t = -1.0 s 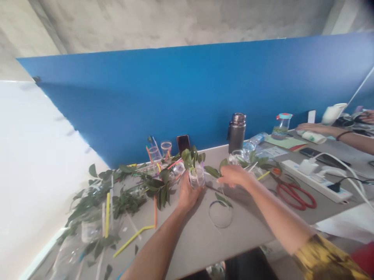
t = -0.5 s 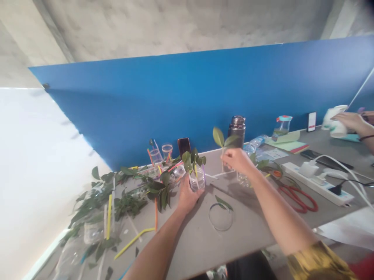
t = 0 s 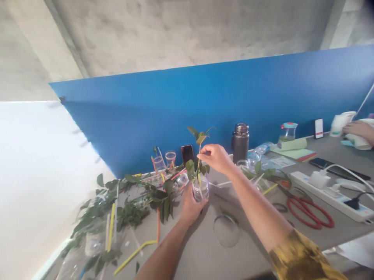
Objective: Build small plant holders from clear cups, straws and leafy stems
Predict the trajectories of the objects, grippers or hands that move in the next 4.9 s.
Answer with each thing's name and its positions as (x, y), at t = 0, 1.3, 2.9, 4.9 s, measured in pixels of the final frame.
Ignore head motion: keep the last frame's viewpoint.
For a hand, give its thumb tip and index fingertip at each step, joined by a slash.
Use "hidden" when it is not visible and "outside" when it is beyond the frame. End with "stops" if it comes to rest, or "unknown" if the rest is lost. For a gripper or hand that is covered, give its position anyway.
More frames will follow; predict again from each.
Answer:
short leafy sprig: (200, 138) (201, 159) (197, 164) (204, 168)
right hand: (198, 155)/(201, 158) (202, 153)/(202, 155) (208, 157)/(205, 157) (229, 174)/(226, 179)

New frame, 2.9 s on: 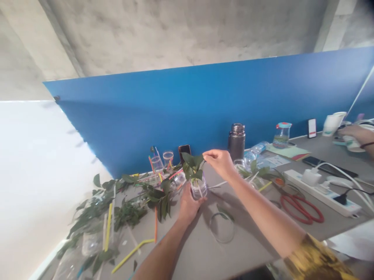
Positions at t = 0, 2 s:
short leafy sprig: (195, 163) (201, 167)
right hand: (205, 156)/(202, 156) (225, 173)/(223, 178)

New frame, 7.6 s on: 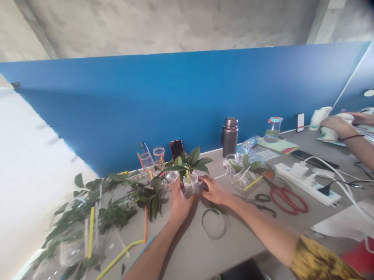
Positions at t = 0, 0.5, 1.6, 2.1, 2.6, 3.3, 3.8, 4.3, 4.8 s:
clear cup with yellow and purple straws: (191, 184) (191, 185) (193, 184) (190, 183) (190, 183) (189, 184) (193, 182) (205, 168) (195, 168)
short leafy sprig: (195, 161) (193, 163) (186, 164) (182, 163) (182, 163) (181, 163) (185, 160) (200, 149) (179, 155)
right hand: (203, 193)/(196, 181) (202, 191)/(196, 179) (210, 185)/(205, 183) (210, 184)/(208, 185) (210, 180)/(210, 181) (211, 184)/(210, 182) (215, 184)/(212, 181) (212, 193)/(211, 191) (210, 188)/(210, 191)

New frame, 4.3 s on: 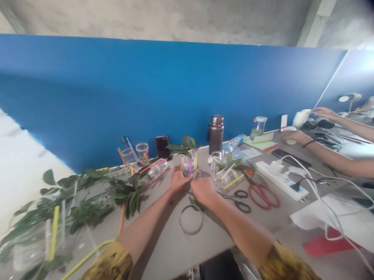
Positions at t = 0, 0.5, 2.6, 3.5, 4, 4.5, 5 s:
clear cup with yellow and purple straws: (188, 166) (177, 164) stops
short leafy sprig: (185, 146) (164, 151) stops
clear ribbed plastic cup: hidden hidden (100, 166) (158, 177) (162, 180) (169, 174) (160, 182)
bunch of green, orange and purple straws: hidden hidden (89, 164) (160, 166) (162, 167) (166, 163) (161, 172)
long leafy stem: hidden hidden hidden (148, 213) (147, 211) (138, 197) (144, 263)
left hand: (191, 175)/(185, 166) (187, 188)/(183, 176) (92, 164)/(91, 165) (145, 179)/(142, 166) (153, 186)/(149, 184) (140, 192)/(135, 197) (149, 188)/(143, 171)
right hand: (195, 190)/(194, 188) (193, 186)/(193, 188) (187, 188)/(189, 190) (159, 189)/(162, 179) (167, 186)/(165, 180) (175, 175)/(170, 173) (167, 192)/(164, 178)

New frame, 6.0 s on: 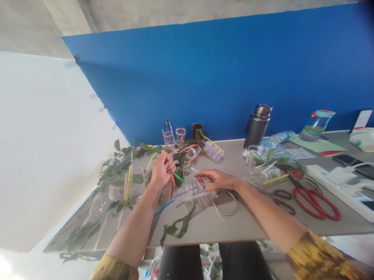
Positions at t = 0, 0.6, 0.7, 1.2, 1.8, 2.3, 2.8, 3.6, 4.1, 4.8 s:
clear ribbed plastic cup: (199, 187) (198, 168) (199, 164) (197, 167) (206, 151) (200, 149) (201, 148) (203, 155) stops
bunch of green, orange and purple straws: (175, 176) (175, 175) (169, 169) (176, 181) (175, 179) (165, 184) stops
small pink piece: hidden hidden hidden hidden hidden (214, 152) (213, 154) (224, 146) (229, 144) (209, 137)
white bendy straw: (196, 198) (201, 169) (201, 163) (213, 168) (228, 176) stops
left hand: (173, 150)/(169, 162) (174, 154)/(168, 160) (164, 151)/(162, 156) (187, 161)/(185, 162) (170, 154)/(165, 154) (209, 157)/(203, 149) (206, 160)/(204, 146) (207, 166)/(202, 154) (205, 165)/(198, 152) (203, 165)/(195, 154)
right hand: (205, 190)/(194, 176) (207, 175)/(200, 169) (207, 172)/(200, 165) (198, 175)/(199, 164) (210, 161)/(208, 152) (204, 165)/(210, 150) (215, 154)/(215, 156) (225, 147)/(224, 146) (230, 143)/(229, 145) (208, 139)/(207, 140)

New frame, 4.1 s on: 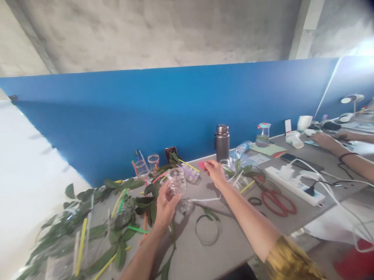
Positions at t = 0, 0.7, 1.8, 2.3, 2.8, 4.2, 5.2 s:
clear cup with yellow and purple straws: (191, 173) (191, 173) (189, 168) (198, 164) hidden (197, 174) (197, 174)
short leafy sprig: (175, 159) (175, 159) (175, 160) (194, 150) hidden (172, 165) (172, 165)
clear ribbed plastic cup: (177, 182) (176, 184) (177, 184) (180, 184) (182, 185) (184, 194) (189, 179)
small pink piece: (202, 165) (182, 161) (188, 162) (202, 163) hidden (188, 172) (188, 172)
left hand: (181, 193)/(173, 180) (179, 193)/(171, 182) (180, 193)/(172, 182) (182, 195)/(174, 182) (184, 196)/(178, 182) (175, 188)/(176, 188) (183, 191)/(180, 182)
right hand: (203, 163)/(203, 165) (183, 163)/(183, 163) (188, 173)/(192, 156) (193, 169)/(203, 157) unknown

